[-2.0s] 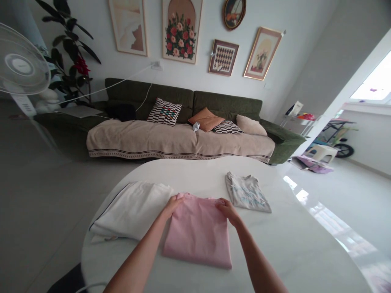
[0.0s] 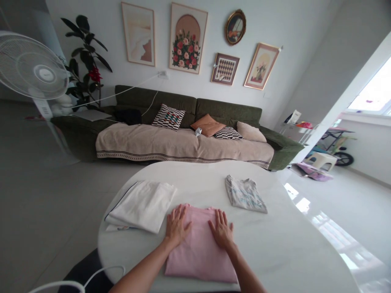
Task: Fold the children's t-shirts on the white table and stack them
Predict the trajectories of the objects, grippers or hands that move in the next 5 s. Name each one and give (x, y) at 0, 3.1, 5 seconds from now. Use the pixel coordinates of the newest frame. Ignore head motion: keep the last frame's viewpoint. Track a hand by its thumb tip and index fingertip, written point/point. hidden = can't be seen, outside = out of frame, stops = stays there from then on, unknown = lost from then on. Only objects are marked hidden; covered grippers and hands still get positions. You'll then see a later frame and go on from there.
pink children's t-shirt: (200, 243) (196, 247) (246, 192)
right hand: (211, 221)/(217, 210) (219, 214)/(219, 217) (263, 195)/(264, 193)

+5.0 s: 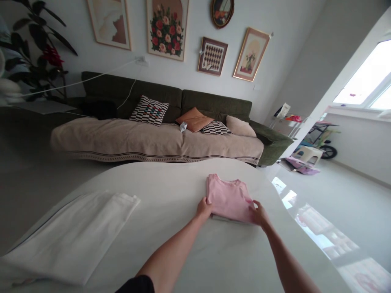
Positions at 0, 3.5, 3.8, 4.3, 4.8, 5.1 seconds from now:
pink children's t-shirt: (230, 199) (236, 220) stops
white t-shirt with pink print: hidden hidden hidden (164, 254) (162, 260) (158, 265)
right hand: (250, 204)/(252, 199) outside unknown

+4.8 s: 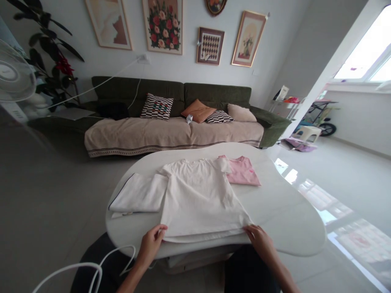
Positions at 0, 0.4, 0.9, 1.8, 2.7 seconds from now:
left hand: (165, 231)/(167, 230) (164, 240)/(166, 237) (167, 237)/(170, 241) (172, 227)/(170, 224) (176, 217)/(176, 214)
right hand: (248, 232)/(243, 231) (249, 227)/(242, 223) (248, 220)/(246, 225) (233, 221)/(228, 215) (190, 228)/(193, 210)

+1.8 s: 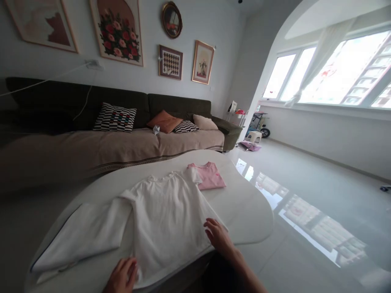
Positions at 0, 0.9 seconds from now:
left hand: (136, 263)/(135, 260) (142, 248)/(142, 244)
right hand: (204, 231)/(199, 226) (160, 256)/(163, 233)

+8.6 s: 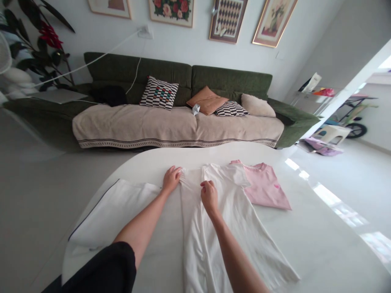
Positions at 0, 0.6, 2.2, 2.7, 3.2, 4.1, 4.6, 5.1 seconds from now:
white t-shirt with pink print: (224, 225) (225, 232) (214, 246) (217, 241) (207, 241) (193, 243) (199, 250) (195, 257)
left hand: (179, 174)/(181, 168) (183, 183)/(181, 175) (195, 267)/(191, 238) (198, 272)/(193, 239) (197, 268)/(192, 237) (198, 270)/(192, 237) stops
right hand: (199, 188)/(202, 182) (188, 259)/(190, 233) (269, 279)/(275, 289) unknown

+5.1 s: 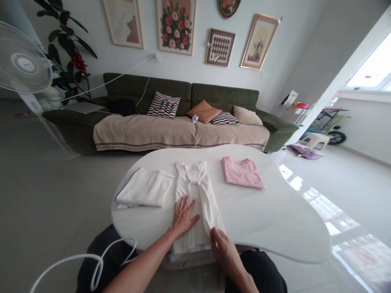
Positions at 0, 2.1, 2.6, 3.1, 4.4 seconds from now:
left hand: (198, 216)/(194, 201) (186, 166)/(188, 164) (197, 172)/(197, 164) (203, 203)/(203, 191) unknown

